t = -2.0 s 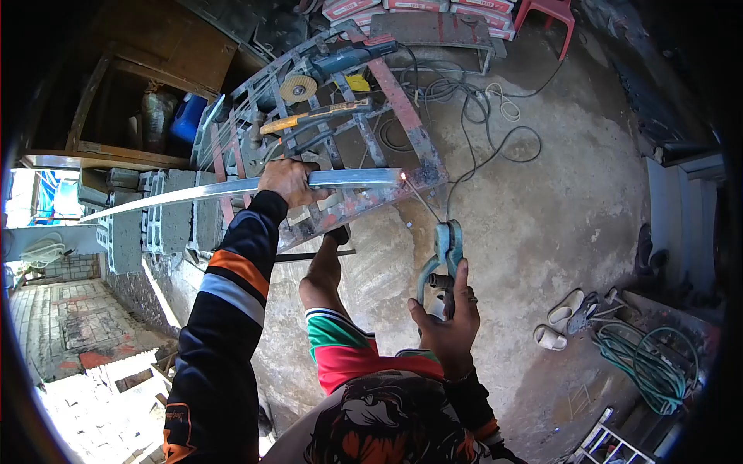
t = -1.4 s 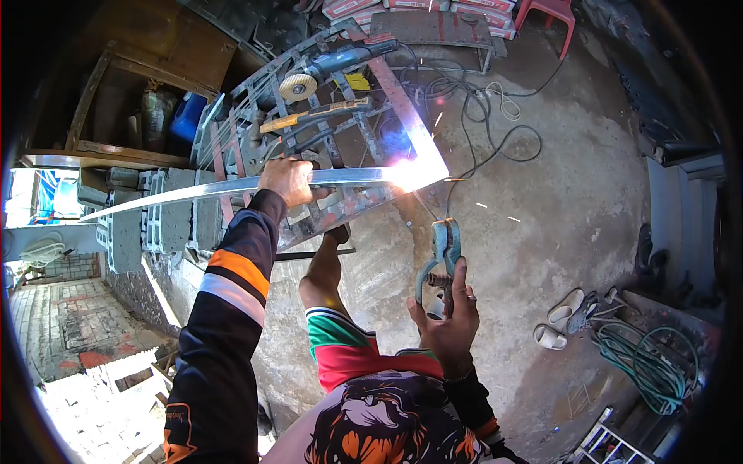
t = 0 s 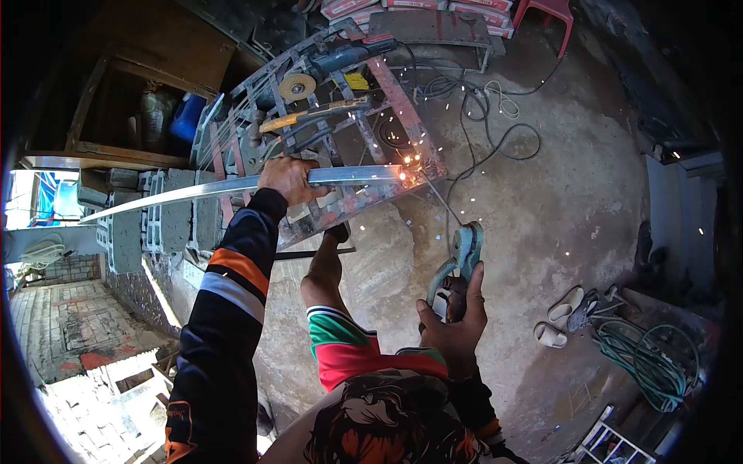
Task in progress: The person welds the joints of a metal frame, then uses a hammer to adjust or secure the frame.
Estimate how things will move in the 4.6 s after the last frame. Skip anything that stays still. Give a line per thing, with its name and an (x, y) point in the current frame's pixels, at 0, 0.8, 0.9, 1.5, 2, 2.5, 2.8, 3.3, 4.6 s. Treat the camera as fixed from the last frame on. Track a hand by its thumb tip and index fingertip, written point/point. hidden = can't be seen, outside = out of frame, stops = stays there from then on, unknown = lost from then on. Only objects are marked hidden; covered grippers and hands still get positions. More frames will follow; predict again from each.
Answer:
long silver rectangular metal tube: (241, 183) (244, 201) (244, 200) (242, 202) (247, 200) (249, 195) (249, 195) (252, 195) (251, 201)
teal welding electrode holder with rod: (457, 270) (496, 298) (499, 300) (498, 302) (495, 284) (481, 263) (473, 250) (458, 248) (473, 252)
left hand: (325, 190)/(311, 179) (306, 212)/(312, 180) (305, 212)/(311, 181) (317, 222)/(316, 183) (322, 167)/(302, 185) (320, 159)/(302, 182) (315, 165)/(297, 181) (318, 163)/(303, 179) (307, 173)/(302, 180)
right hand: (423, 303)/(477, 265) (463, 327)/(510, 294) (465, 328)/(516, 295) (467, 329)/(511, 298) (465, 311)/(509, 278) (455, 301)/(491, 258) (452, 293)/(484, 245) (437, 293)/(471, 244) (453, 295)/(488, 249)

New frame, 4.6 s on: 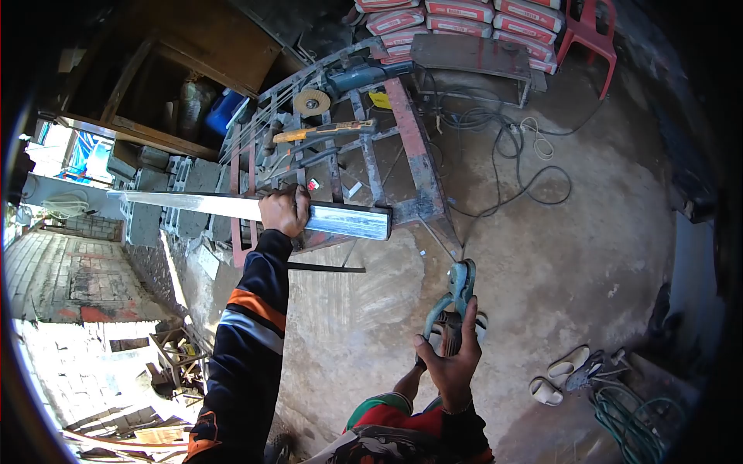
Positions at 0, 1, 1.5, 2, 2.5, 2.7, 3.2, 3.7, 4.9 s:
teal welding electrode holder with rod: (455, 302) (431, 305) (428, 299) (426, 295) (424, 297) (425, 295) (425, 294) (432, 297) (424, 286)
right hand: (424, 342)/(472, 301) (397, 345)/(448, 303) (395, 336)/(446, 297) (394, 333)/(444, 294) (392, 333)/(443, 293) (392, 332)/(444, 292) (392, 332)/(443, 293) (396, 333)/(449, 294) (391, 322)/(443, 286)

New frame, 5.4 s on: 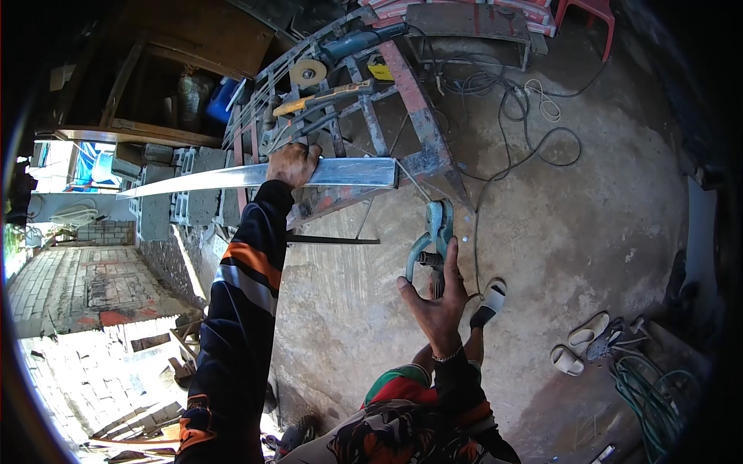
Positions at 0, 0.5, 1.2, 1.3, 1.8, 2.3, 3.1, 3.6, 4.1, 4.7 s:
teal welding electrode holder with rod: (434, 240) (437, 241) (435, 240) (437, 239) (435, 239) (435, 240) (440, 238) (441, 237) (444, 236) (464, 245)
right hand: (404, 282)/(455, 239) (404, 282)/(455, 240) (406, 281)/(456, 238) (406, 281)/(457, 237) (405, 280)/(456, 236) (408, 281)/(457, 237) (413, 279)/(462, 233) (412, 281)/(461, 234) (415, 282)/(463, 233) (433, 288)/(486, 242)

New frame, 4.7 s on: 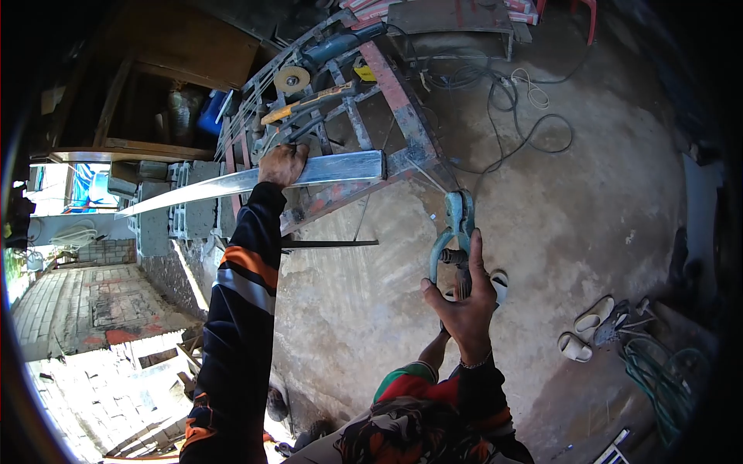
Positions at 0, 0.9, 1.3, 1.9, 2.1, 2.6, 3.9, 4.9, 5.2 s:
teal welding electrode holder with rod: (455, 237) (431, 229) (434, 228) (434, 229) (432, 228) (421, 229) (450, 229) (433, 215) (430, 212)
right hand: (427, 283)/(477, 232) (410, 275)/(453, 224) (412, 274)/(455, 224) (411, 276)/(456, 223) (412, 277)/(454, 223) (406, 280)/(442, 224) (419, 279)/(470, 227) (409, 264)/(454, 212) (409, 261)/(451, 209)

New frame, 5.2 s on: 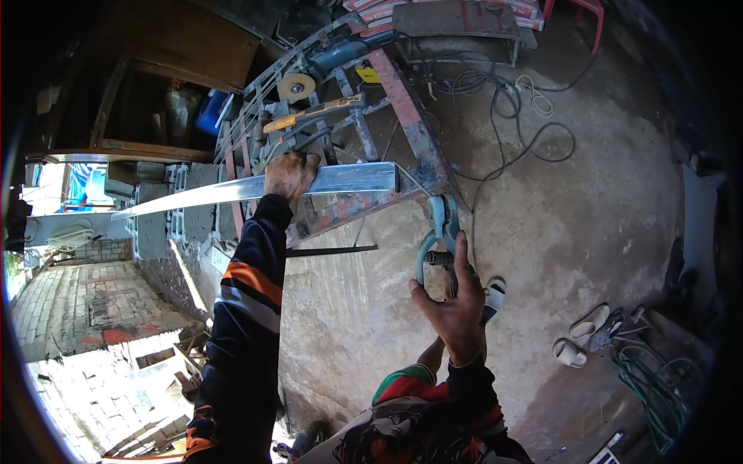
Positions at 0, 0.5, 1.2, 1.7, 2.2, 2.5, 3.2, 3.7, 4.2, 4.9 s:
teal welding electrode holder with rod: (440, 238) (444, 244) (429, 243) (443, 242) (427, 244) (433, 243) (426, 247) stops
right hand: (418, 285)/(462, 236) (418, 285)/(466, 241) (416, 284)/(451, 243) (416, 283)/(464, 238) (413, 281)/(447, 244) (412, 282)/(451, 243) (414, 283)/(444, 250) (414, 284)/(443, 252) (415, 283)/(451, 247) (412, 284)/(447, 246)

